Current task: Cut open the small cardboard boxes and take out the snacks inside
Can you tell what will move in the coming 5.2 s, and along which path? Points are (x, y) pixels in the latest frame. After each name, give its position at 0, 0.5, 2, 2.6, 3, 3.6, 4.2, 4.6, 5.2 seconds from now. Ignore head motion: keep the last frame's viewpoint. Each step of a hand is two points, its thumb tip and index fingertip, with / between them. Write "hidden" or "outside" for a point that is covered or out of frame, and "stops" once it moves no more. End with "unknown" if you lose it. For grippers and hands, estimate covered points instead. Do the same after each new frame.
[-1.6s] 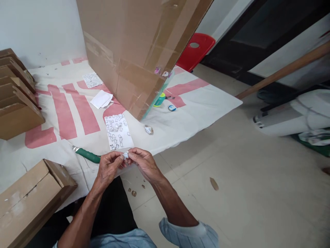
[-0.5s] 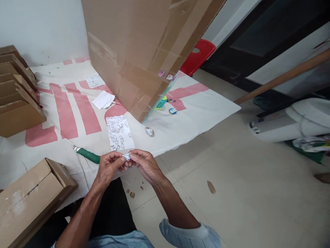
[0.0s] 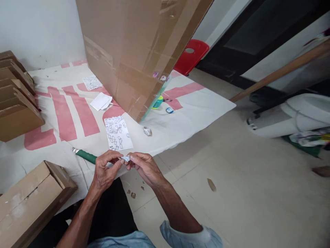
small white sticker: (126, 158) (127, 159) (127, 161) (140, 156) (139, 157) (131, 165) (148, 128) hidden hidden
left hand: (124, 159)/(125, 158) (125, 162)/(127, 162) (123, 163)/(127, 166) (122, 157)/(120, 159) (124, 155)/(122, 157) (129, 163)/(129, 166) (129, 162)/(129, 167) (129, 173)/(129, 179) (113, 172)/(116, 174)
right hand: (130, 155)/(127, 163) (129, 157)/(130, 168) (128, 160)/(128, 167) (143, 153)/(140, 158) (144, 155)/(138, 162) (134, 159)/(131, 165) (149, 128)/(149, 130) (146, 129)/(142, 132) (149, 130)/(146, 125)

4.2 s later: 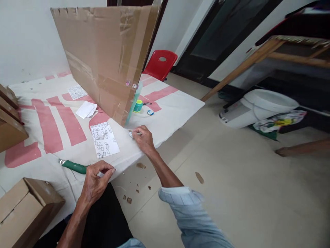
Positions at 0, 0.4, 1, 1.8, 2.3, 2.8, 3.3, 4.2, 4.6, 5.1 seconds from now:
green utility knife: (74, 166) (74, 166) (74, 166) (74, 166) (74, 166) (78, 170) (82, 173) outside outside (0, 208)
small taped cardboard box: (25, 214) (25, 214) (25, 214) (25, 214) (25, 214) (26, 235) (23, 243) (22, 247) (24, 246) (24, 238)
left hand: (113, 168)/(114, 173) (115, 180)/(116, 186) (100, 181)/(103, 183) (92, 187)/(92, 201) outside outside outside outside outside outside
right hand: (132, 132)/(133, 134) (131, 133)/(128, 137) (133, 135)/(130, 130) (103, 177)/(99, 181) (53, 203)/(48, 204) (47, 214)/(46, 205) (85, 180)/(84, 176) outside outside (7, 198)/(29, 184)

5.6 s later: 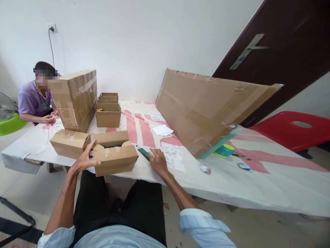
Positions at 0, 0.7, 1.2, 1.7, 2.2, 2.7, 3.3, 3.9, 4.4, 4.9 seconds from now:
small taped cardboard box: (114, 156) (114, 157) (114, 157) (116, 157) (113, 155) (109, 156) (109, 156) (113, 144) (113, 143) (114, 146)
green snack canister: hidden hidden hidden (107, 155) (107, 155) (107, 155) (102, 157) (103, 143) stops
left hand: (100, 162)/(95, 140) (102, 163)/(96, 141) (100, 162)/(97, 142) (106, 169)/(99, 142) (101, 165)/(97, 141) (95, 163)/(91, 140) (98, 165)/(93, 141) (102, 157)/(97, 138) stops
right hand: (148, 151)/(146, 151) (109, 153)/(107, 152) (108, 153)/(106, 155) (112, 171)/(109, 173) (131, 151)/(133, 150) (117, 158)/(112, 154) (113, 161)/(107, 154) (116, 147)/(107, 139) (116, 145)/(108, 139) (120, 143)/(111, 138)

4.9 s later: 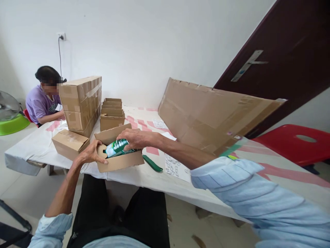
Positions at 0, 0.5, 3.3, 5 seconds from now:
small taped cardboard box: (120, 151) (127, 157) (124, 156) (132, 153)
green snack canister: (118, 147) hidden (125, 110) (114, 117)
left hand: (106, 163)/(103, 145) (113, 162)/(111, 143) (110, 108)/(114, 102) (111, 130)/(102, 120)

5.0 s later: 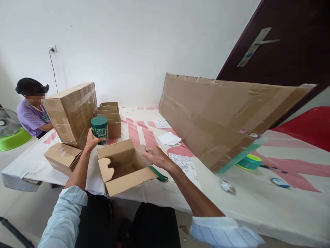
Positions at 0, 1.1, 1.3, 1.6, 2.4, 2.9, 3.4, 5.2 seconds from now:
small taped cardboard box: (126, 167) (127, 146) (120, 139) (111, 137) (108, 133) stops
green snack canister: (100, 130) (114, 117) (114, 117) (114, 117) (114, 117) hidden hidden hidden
small taped cardboard box: (63, 159) (63, 159) (63, 159) (63, 159) (63, 159) (63, 159) (63, 159) (71, 156)
left hand: (105, 139)/(96, 129) (99, 150)/(100, 151) (100, 167)/(101, 162) (109, 169)/(114, 162) (111, 142)/(110, 147) (119, 149)/(121, 143) (126, 184)/(129, 155) (75, 162)/(74, 154)
right hand: (142, 153)/(150, 156) (142, 143)/(149, 149) (134, 139)/(141, 143) (124, 136)/(127, 138) (143, 165)/(141, 165) (144, 164)/(141, 164) (128, 171)/(128, 170) (221, 217)/(220, 222)

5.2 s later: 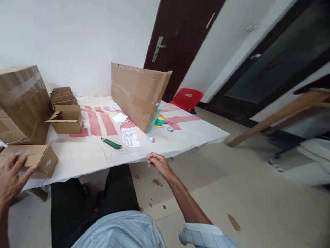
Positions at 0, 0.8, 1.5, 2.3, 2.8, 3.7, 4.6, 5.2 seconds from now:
small taped cardboard box: (28, 161) (53, 166) (77, 162) (75, 162) (79, 160) (81, 158) (71, 158) (72, 157)
small white sticker: (48, 163) (73, 166) (71, 164) (69, 161) (70, 159) (72, 155) (143, 135) (136, 137)
left hand: (35, 164)/(31, 156) (28, 164)/(24, 161) (64, 182)/(53, 158) (82, 174)/(66, 150) (84, 171)/(70, 147) (85, 171)/(72, 146) (62, 172)/(50, 153) (63, 172)/(51, 153)
right hand: (150, 158)/(150, 162) (90, 161)/(88, 155) (94, 150)/(92, 146) (72, 154)/(70, 155) (74, 155)/(75, 156) (68, 148)/(72, 153) (143, 135)/(144, 137) (137, 137)/(136, 140)

